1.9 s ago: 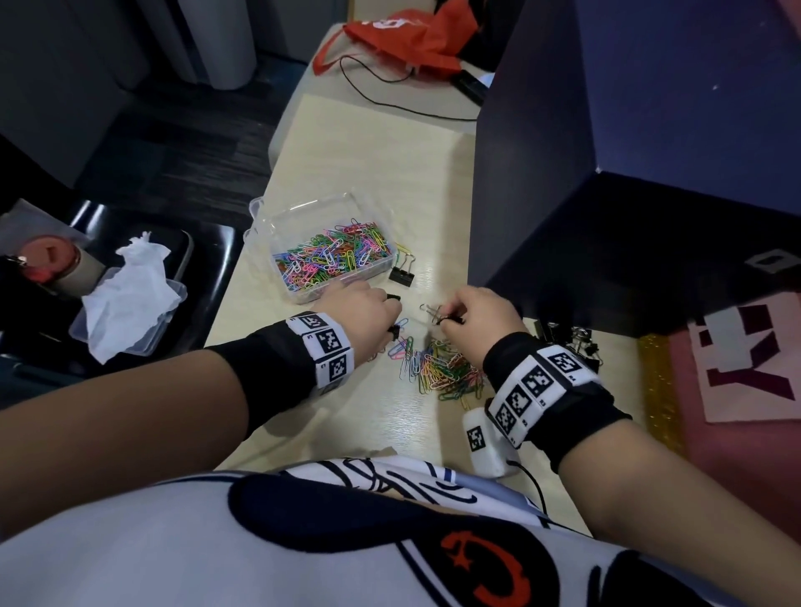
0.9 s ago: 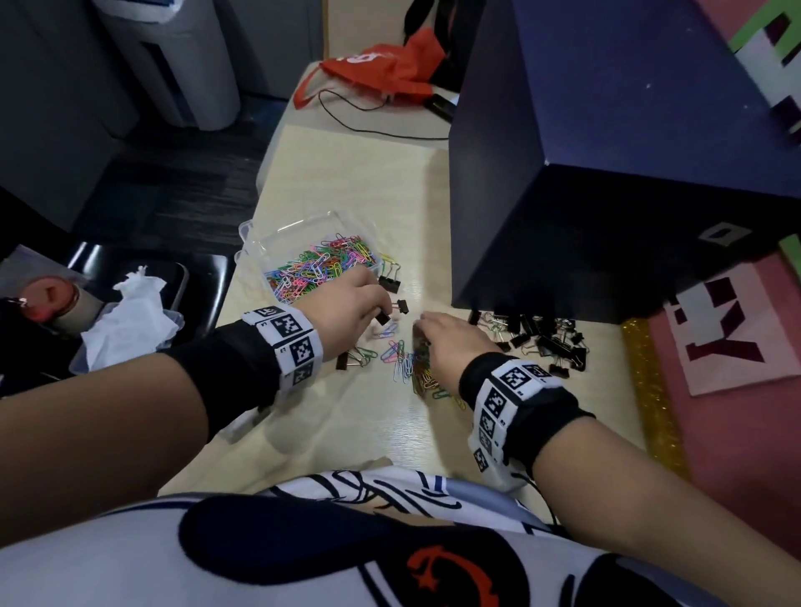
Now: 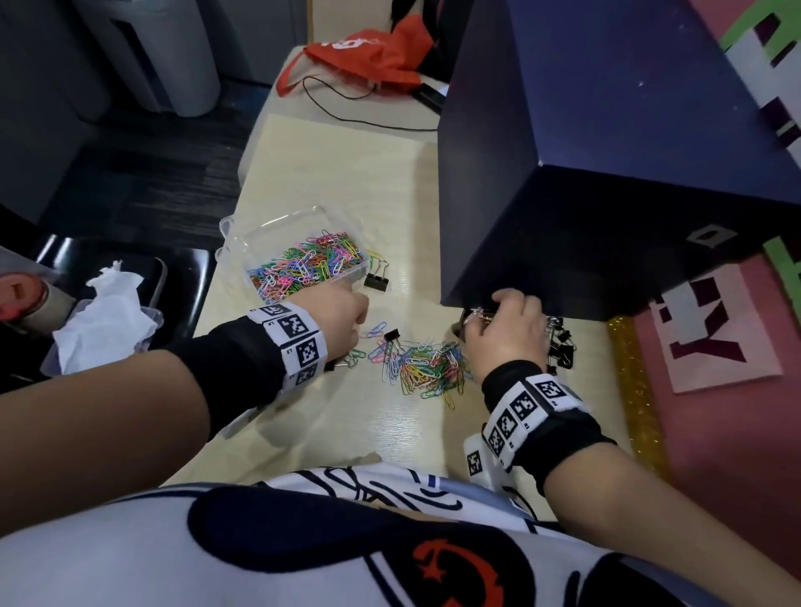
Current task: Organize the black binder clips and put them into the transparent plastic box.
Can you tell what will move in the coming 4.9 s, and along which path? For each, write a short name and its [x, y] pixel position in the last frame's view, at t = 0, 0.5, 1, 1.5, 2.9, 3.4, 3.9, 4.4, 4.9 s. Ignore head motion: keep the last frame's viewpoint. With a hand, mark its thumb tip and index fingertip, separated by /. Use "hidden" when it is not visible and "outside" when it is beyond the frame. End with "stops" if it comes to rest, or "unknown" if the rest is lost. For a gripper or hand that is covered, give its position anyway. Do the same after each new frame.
black binder clip: [377, 282] [377, 282] [377, 282] [377, 282] [377, 282] [377, 282] [377, 282] [370, 277] [389, 307]
black binder clip: [332, 365] [341, 347] [351, 330] [346, 330] [389, 330] [458, 321] hidden hidden hidden
left hand: [355, 326]/[357, 316] [330, 351]/[334, 332] [344, 353]/[338, 323] [319, 343]/[322, 338] [395, 342]/[393, 312] [372, 301]/[388, 293] [355, 362]/[375, 349] [352, 356]/[376, 326] [354, 344]/[368, 321]
right hand: [478, 314]/[493, 297] [390, 332]/[394, 324] [426, 326]/[418, 321] [419, 331]/[404, 327] [428, 335]/[427, 323] [477, 317]/[473, 315] [424, 335]/[413, 325] [386, 312]/[369, 279] [397, 308]/[383, 300]

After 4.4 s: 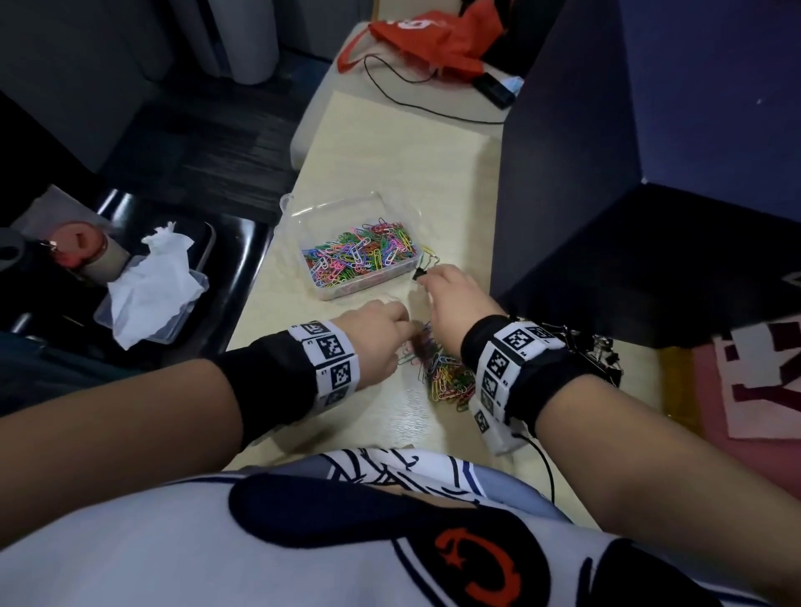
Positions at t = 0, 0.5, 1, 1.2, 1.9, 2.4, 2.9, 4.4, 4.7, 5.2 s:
transparent plastic box: [353, 244] [353, 244] [353, 244] [353, 244] [358, 232] [356, 228] [405, 249] [412, 272] [413, 265] [413, 265]
bunch of colorful paper clips: [444, 373] [444, 373] [444, 373] [444, 373] [444, 373] [444, 373] [433, 365] [438, 366] [435, 369] [430, 362]
black binder clip: [421, 272] [435, 304] [514, 325] [513, 325] hidden hidden hidden hidden hidden hidden
left hand: [395, 349]/[421, 322] [398, 338]/[413, 315] [427, 332]/[434, 318] [381, 314]/[382, 300] [367, 271]/[379, 255] [347, 259]/[351, 257] [385, 287]/[401, 279] [390, 332]/[401, 307] [407, 391]/[431, 336] [402, 355]/[409, 344]
right hand: [434, 309]/[419, 273] [444, 307]/[431, 297] [527, 354]/[524, 328] [531, 354]/[523, 322] [457, 306]/[433, 285] [451, 304]/[421, 255] [465, 355]/[437, 319] [465, 379]/[475, 340] [436, 407]/[451, 348] [457, 358]/[443, 349]

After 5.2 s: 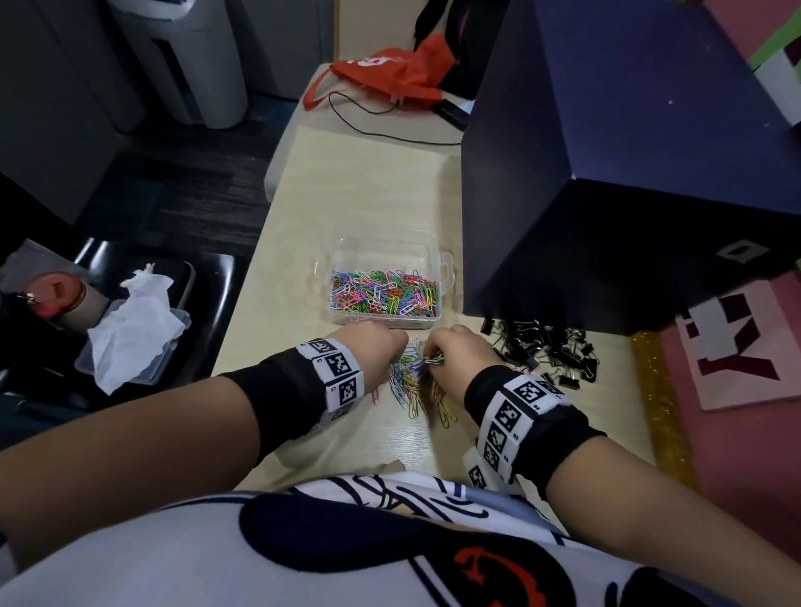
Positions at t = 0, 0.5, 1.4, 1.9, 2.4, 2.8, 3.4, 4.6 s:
bunch of colorful paper clips: [413, 370] [396, 285] [394, 379] [402, 296] [402, 290] [393, 291] stops
left hand: [384, 367]/[390, 356] [371, 286]/[380, 266] [382, 371]/[374, 353] [387, 323]/[377, 313] [386, 308]/[400, 280] [372, 309]/[376, 284] [374, 355]/[388, 339] [370, 353]/[374, 351]
right hand: [437, 363]/[423, 356] [406, 291]/[404, 268] [419, 374]/[409, 357] [417, 314]/[416, 308] [431, 303]/[405, 285] [438, 302]/[410, 291] [437, 360]/[425, 346] [395, 393]/[403, 357]

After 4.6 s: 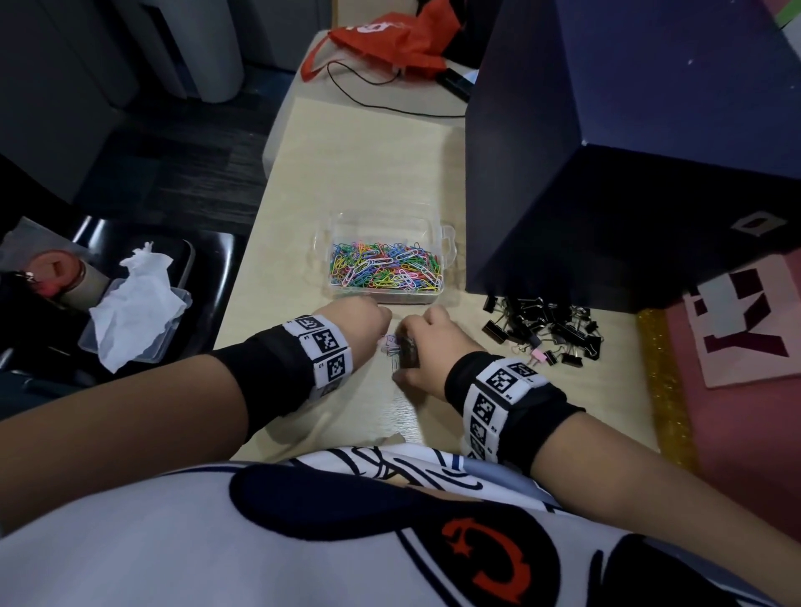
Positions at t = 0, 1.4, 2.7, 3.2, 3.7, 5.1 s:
left hand: [372, 330]/[376, 328] [390, 342]/[398, 317] [371, 245]/[368, 243] [416, 358]/[398, 342] [373, 330]/[368, 333] [328, 251]/[333, 225]
right hand: [397, 370]/[405, 334] [416, 378]/[421, 325] [419, 278]/[420, 258] [437, 347]/[428, 337] [426, 348]/[404, 327] [439, 355]/[451, 357]

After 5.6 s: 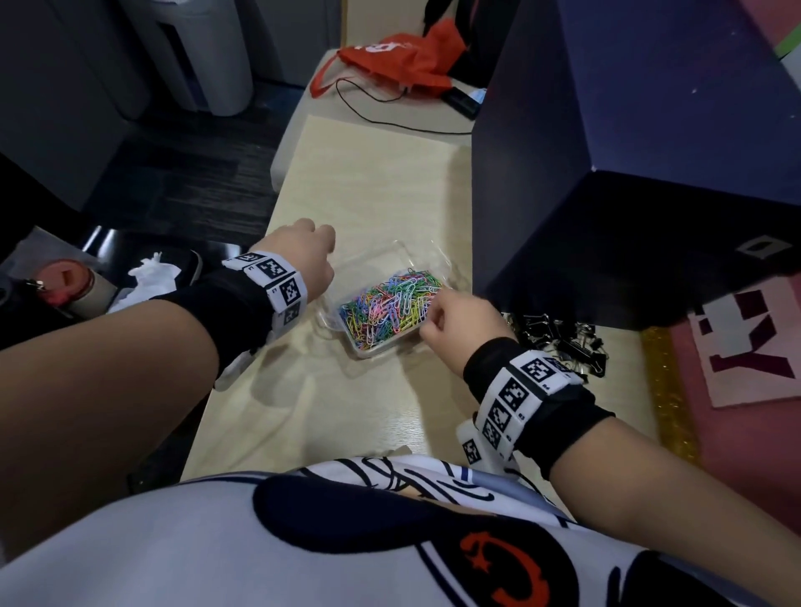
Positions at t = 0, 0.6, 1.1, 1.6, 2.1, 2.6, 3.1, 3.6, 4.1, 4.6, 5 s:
transparent plastic box: [382, 298] [381, 327] [380, 328] [384, 331] [381, 330] [382, 328] [381, 302] [391, 286] [395, 271] stops
bunch of black binder clips: [559, 342] [559, 342] [559, 342] [559, 342] [559, 342] [559, 342] [552, 340] [520, 351] [504, 365] [521, 363] [512, 360]
left hand: [324, 258]/[324, 245] [335, 279]/[316, 299] [349, 274]/[337, 264] [384, 318]/[357, 308] [382, 300]/[361, 293] [320, 277]/[354, 264] [326, 326]/[304, 294] [384, 337]/[346, 317] [410, 318]/[391, 279] [443, 383]/[456, 365] [429, 380]/[438, 374]
right hand: [427, 321]/[429, 322] [443, 324]/[418, 307] [437, 323]/[409, 297] [430, 336]/[400, 315] [441, 319]/[424, 299] [443, 320]/[459, 333] [505, 333]/[523, 314] [475, 349]/[474, 324] [530, 340]/[536, 323] [544, 360]/[544, 342] [510, 372]/[506, 345]

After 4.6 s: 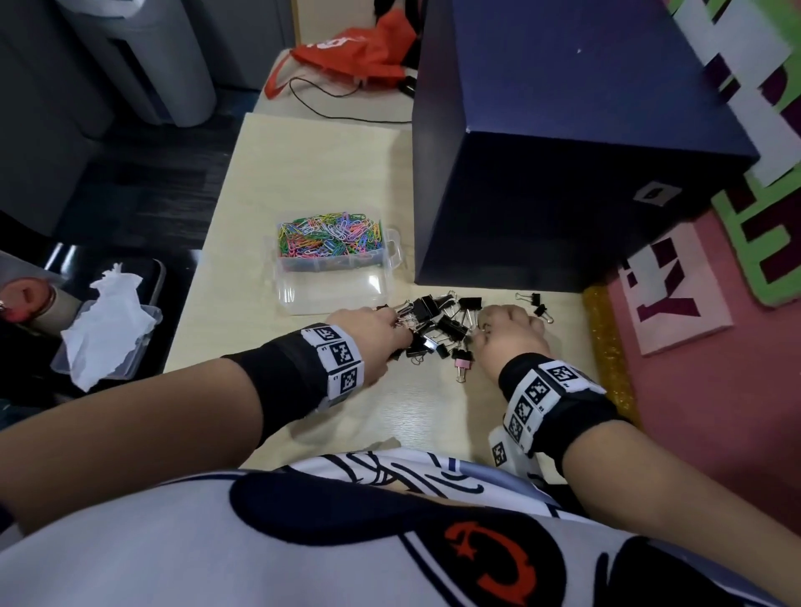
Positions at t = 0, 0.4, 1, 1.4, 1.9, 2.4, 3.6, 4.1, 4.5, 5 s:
bunch of black binder clips: [436, 325] [430, 325] [428, 328] [415, 330] [403, 331] [424, 327] [414, 339] [404, 351] [404, 351] [402, 364]
black binder clip: hidden [387, 317] [387, 317] [362, 309] [330, 299] [298, 288] stops
black binder clip: hidden hidden hidden hidden hidden [427, 305] [427, 308] [432, 322] [422, 323] [438, 334]
left hand: [385, 358]/[399, 340] [371, 356]/[381, 350] [375, 360]/[384, 355] [328, 302]/[340, 292] [340, 308]/[351, 296] [366, 341]/[378, 332] [367, 332]/[385, 315] [350, 354]/[383, 335] [350, 298]/[364, 284] [384, 392]/[393, 354]
right hand: [482, 327]/[485, 310] [449, 341]/[446, 317] [464, 357]/[444, 332] [439, 328]/[422, 312] [404, 292]/[400, 272] [442, 355]/[455, 320] [452, 337]/[430, 298] [455, 336]/[452, 325] [436, 344]/[409, 308] [448, 345]/[442, 326]

